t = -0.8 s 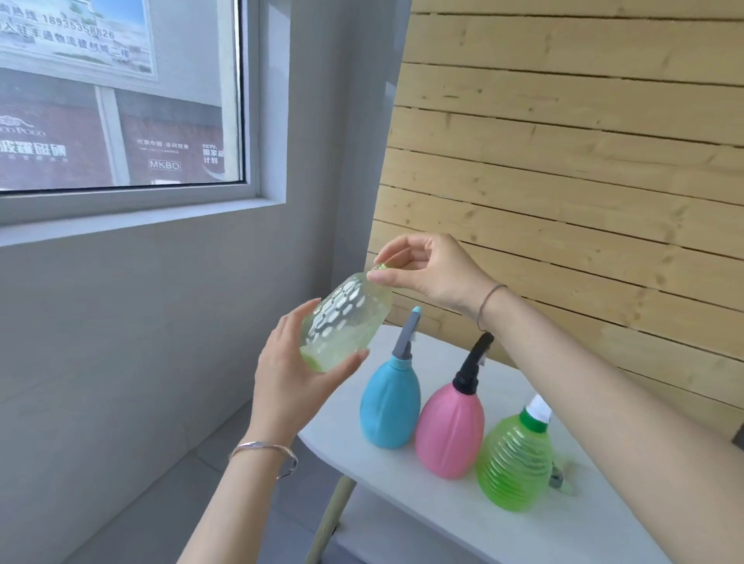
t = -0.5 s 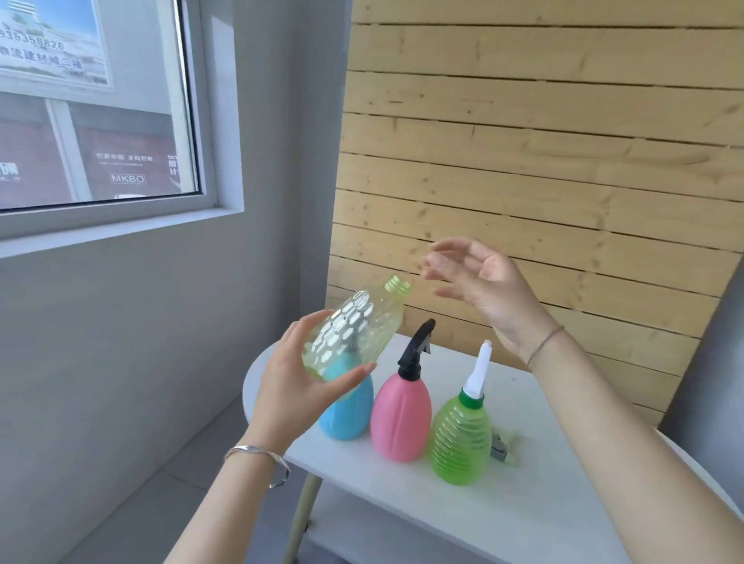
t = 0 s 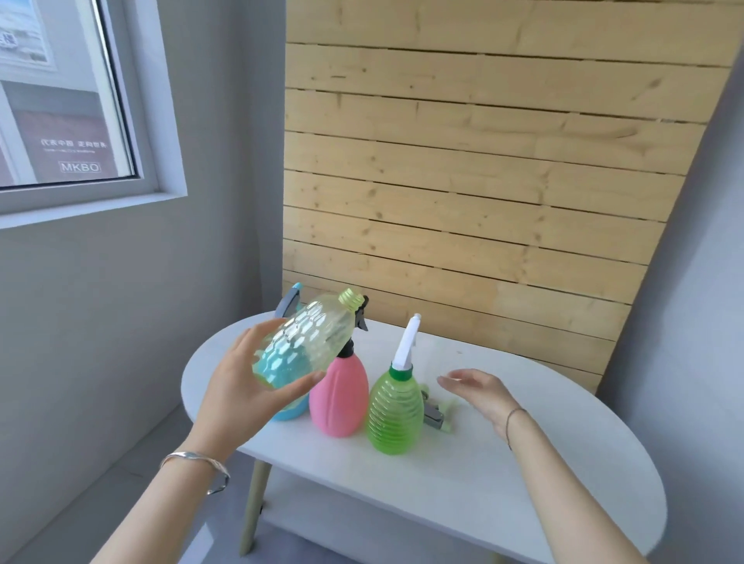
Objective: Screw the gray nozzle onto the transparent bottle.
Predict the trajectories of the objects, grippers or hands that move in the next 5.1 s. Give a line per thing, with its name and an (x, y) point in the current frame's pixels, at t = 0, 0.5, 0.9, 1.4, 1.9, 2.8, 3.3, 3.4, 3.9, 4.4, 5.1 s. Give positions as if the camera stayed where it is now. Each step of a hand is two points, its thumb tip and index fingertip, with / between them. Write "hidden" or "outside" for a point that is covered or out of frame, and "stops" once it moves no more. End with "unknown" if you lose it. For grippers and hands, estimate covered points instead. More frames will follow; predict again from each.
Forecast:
transparent pale green bottle: (306, 340) (315, 341) (312, 337) (288, 330) (274, 327) (324, 352) (320, 357) (322, 356) (329, 331) (334, 331) (331, 343)
gray spray nozzle with pale green trigger and tube: (435, 414) (435, 405) (484, 289) (492, 260) (496, 268) (408, 280) (405, 282) (406, 279) (427, 271) (438, 269) (425, 271)
left hand: (323, 380)/(295, 323) (332, 380)/(307, 328) (329, 374)/(301, 323) (308, 364)/(277, 315) (295, 357)/(260, 315) (340, 389)/(315, 331) (337, 385)/(317, 332) (337, 385)/(317, 327) (272, 326)/(297, 312) (308, 339)/(316, 333) (321, 382)/(310, 334)
right hand: (436, 381)/(444, 379) (427, 423)/(432, 407) (488, 304)/(478, 305) (509, 253)/(490, 250) (508, 261)/(496, 274) (379, 290)/(381, 284) (363, 305)/(374, 284) (364, 302)/(372, 283) (383, 285)/(391, 271) (393, 284)/(395, 275) (378, 288)/(385, 274)

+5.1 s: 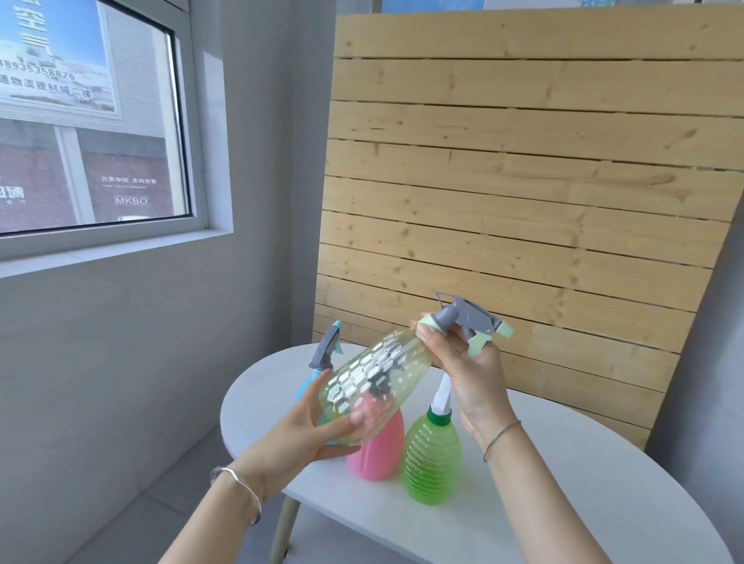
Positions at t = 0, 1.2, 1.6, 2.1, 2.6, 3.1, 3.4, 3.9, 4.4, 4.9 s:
transparent pale green bottle: (373, 384) (360, 382) (376, 374) (365, 363) (353, 368) (309, 374) (264, 359) (248, 372) (269, 390) (270, 391)
gray spray nozzle with pale green trigger and tube: (468, 317) (458, 327) (480, 323) (477, 325) (466, 314) (386, 260) (318, 234) (250, 297) (279, 322) (280, 322)
left hand: (364, 423)/(350, 373) (311, 357)/(344, 365) (355, 388)/(346, 353) (337, 362)/(331, 342) (336, 364)/(342, 351) (285, 344)/(315, 342) (255, 338)/(293, 327) (267, 377)/(248, 349) (283, 397)/(264, 359) (282, 396)/(262, 359)
right hand: (421, 331)/(427, 317) (410, 338)/(419, 326) (431, 325)/(435, 317) (427, 323)/(425, 316) (418, 324)/(414, 312) (344, 290)/(345, 280) (279, 267)/(282, 254) (339, 302)/(328, 309) (298, 366)/(311, 333) (295, 366)/(315, 335)

